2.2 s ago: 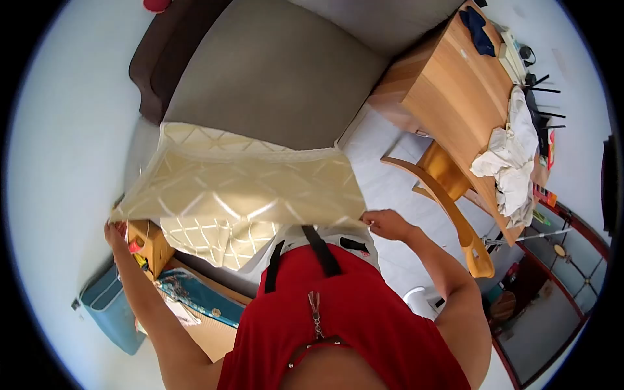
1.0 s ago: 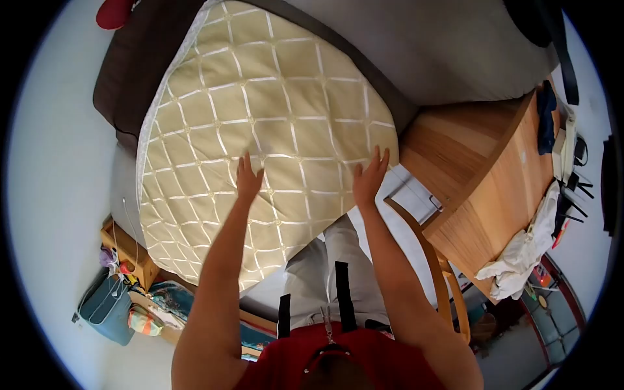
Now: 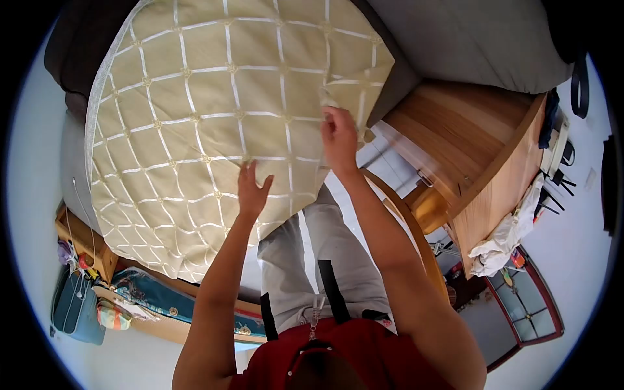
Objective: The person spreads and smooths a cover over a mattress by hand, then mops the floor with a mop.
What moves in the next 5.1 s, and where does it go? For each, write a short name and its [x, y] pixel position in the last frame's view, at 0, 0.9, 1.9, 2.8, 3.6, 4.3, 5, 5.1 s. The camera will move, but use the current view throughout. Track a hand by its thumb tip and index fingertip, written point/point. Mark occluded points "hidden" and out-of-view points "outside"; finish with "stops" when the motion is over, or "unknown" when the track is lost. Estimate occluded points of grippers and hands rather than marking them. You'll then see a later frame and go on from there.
beige lattice-patterned cover with lace trim: [216, 127] [220, 138] [292, 181] [286, 242] [261, 154] [264, 159] [285, 173] [299, 169]
left hand: [271, 178]/[254, 160] [311, 98]/[318, 69] [422, 37]/[427, 27] [474, 41]/[468, 29] [495, 113]/[491, 106] [482, 123]/[476, 122] [490, 114]/[488, 106] [486, 102]/[487, 96]
right hand: [326, 123]/[326, 110] [364, 136]/[366, 119] [343, 177]/[348, 171] [303, 223]/[299, 214] [292, 221]/[289, 197] [323, 230]/[317, 216] [316, 226]/[317, 218] [311, 237]/[311, 228]

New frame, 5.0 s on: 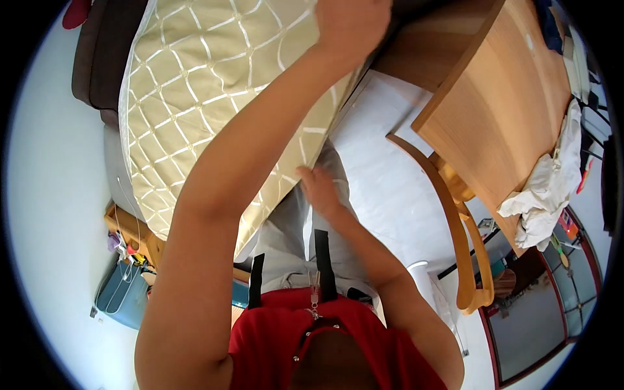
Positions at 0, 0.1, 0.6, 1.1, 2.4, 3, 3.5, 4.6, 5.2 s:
beige lattice-patterned cover with lace trim: [210, 112] [206, 103] [219, 78] [228, 95] [230, 97] [249, 63] [239, 52] [203, 56] [184, 61]
left hand: outside outside outside [345, 57]/[336, 41] [212, 51]/[207, 43] outside outside [185, 70]/[171, 77] [176, 70]/[163, 81]
right hand: [302, 179]/[300, 170] [291, 188]/[287, 178] [299, 172]/[297, 165] [331, 138]/[333, 137] [382, 41]/[384, 45] [384, 38]/[385, 39] [389, 15]/[395, 18] outside outside

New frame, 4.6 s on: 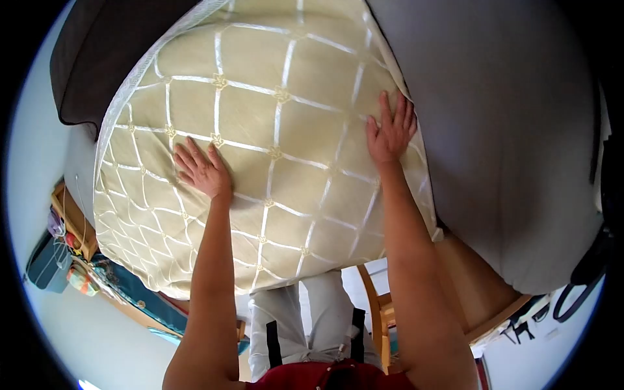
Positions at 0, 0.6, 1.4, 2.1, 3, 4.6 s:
beige lattice-patterned cover with lace trim: [249, 161] [221, 157] [206, 194] [218, 193] [215, 144] [225, 139]
left hand: [211, 144]/[187, 137] [198, 128]/[173, 129] [200, 133]/[173, 133] [184, 144]/[157, 135] [204, 112]/[183, 100] [241, 43]/[224, 20]
right hand: [369, 116]/[383, 91] [319, 19]/outside [297, 192]/[291, 185] outside outside outside

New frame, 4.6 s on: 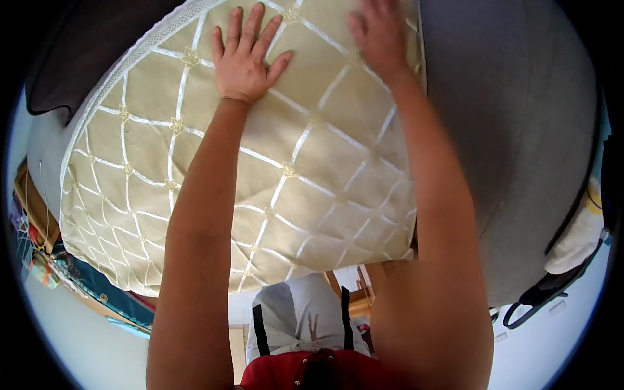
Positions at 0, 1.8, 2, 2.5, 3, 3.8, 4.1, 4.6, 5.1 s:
beige lattice-patterned cover with lace trim: [253, 161] [275, 221] [276, 236] [230, 227] [207, 238] [158, 261] [146, 267] [142, 268] [128, 260]
left hand: [292, 51]/[284, 17] [261, 58]/[277, 33] [302, 183]/[310, 158] [289, 277]/[297, 265] [270, 290]/[275, 280] [150, 288]/[154, 284] [136, 288]/[138, 283] [154, 300]/[154, 296] [142, 292]/[141, 289]
right hand: [360, 18]/outside [370, 188]/[388, 174] [367, 220]/[383, 210] [398, 233]/[407, 234] [289, 236]/[303, 228] [203, 288]/[200, 273] [189, 277]/[203, 262] [186, 277]/[182, 264] [170, 295]/[156, 281]

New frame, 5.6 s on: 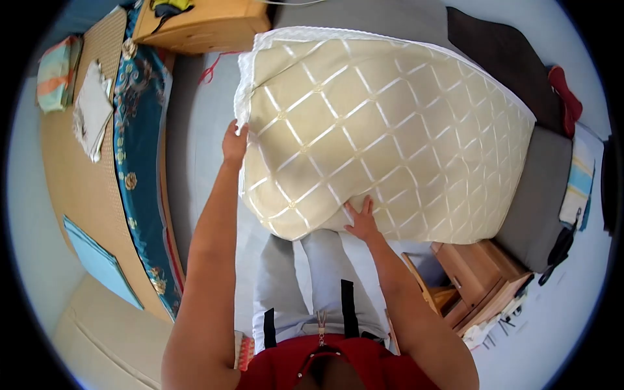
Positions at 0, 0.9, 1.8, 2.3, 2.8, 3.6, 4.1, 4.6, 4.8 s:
beige lattice-patterned cover with lace trim: [390, 136] [365, 161] [372, 153] [338, 141] [330, 137] [353, 133] [354, 129] [353, 120] [348, 115]
left hand: [246, 126]/[235, 121] [250, 46]/[254, 55] [264, 44]/[263, 41] [246, 1]/[249, 6] outside [287, 46]/[287, 30] [302, 27]/[301, 19] [295, 25]/[287, 9] [300, 18]/[283, 6]
right hand: [345, 228]/[346, 201] [286, 194]/[324, 193] [294, 196]/[328, 193] [251, 196]/[269, 193] [247, 179]/[248, 176] [237, 168]/[248, 170] [237, 167]/[246, 169] [284, 131]/[303, 126] [310, 121]/[332, 119]

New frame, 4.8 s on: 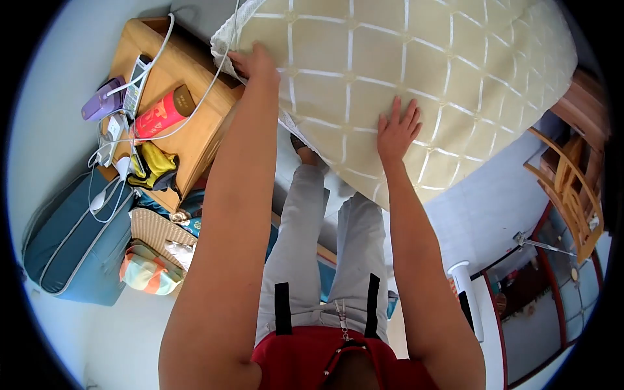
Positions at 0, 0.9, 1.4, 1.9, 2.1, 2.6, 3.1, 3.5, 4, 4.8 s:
beige lattice-patterned cover with lace trim: [409, 83] [411, 86] [400, 83] [398, 94] [399, 97] [394, 92] [386, 104] [384, 106] [387, 101] [389, 121]
left hand: [257, 46]/[228, 55] [284, 97]/[271, 77] [242, 93]/[239, 94] [243, 94]/[242, 95] [245, 96]/[244, 98] [254, 91]/[245, 89] [255, 86]/[249, 84] [264, 91]/[255, 86] [226, 56]/[222, 54] [227, 33]/[226, 33]
right hand: [382, 117]/[399, 98] [379, 109]/[395, 91] [273, 98]/[255, 82] [272, 88]/[249, 78] [272, 64]/[249, 60] [291, 108]/[271, 93] [292, 107]/[283, 93] [284, 123]/[281, 108] [287, 145]/[284, 131] [354, 187]/[355, 181]

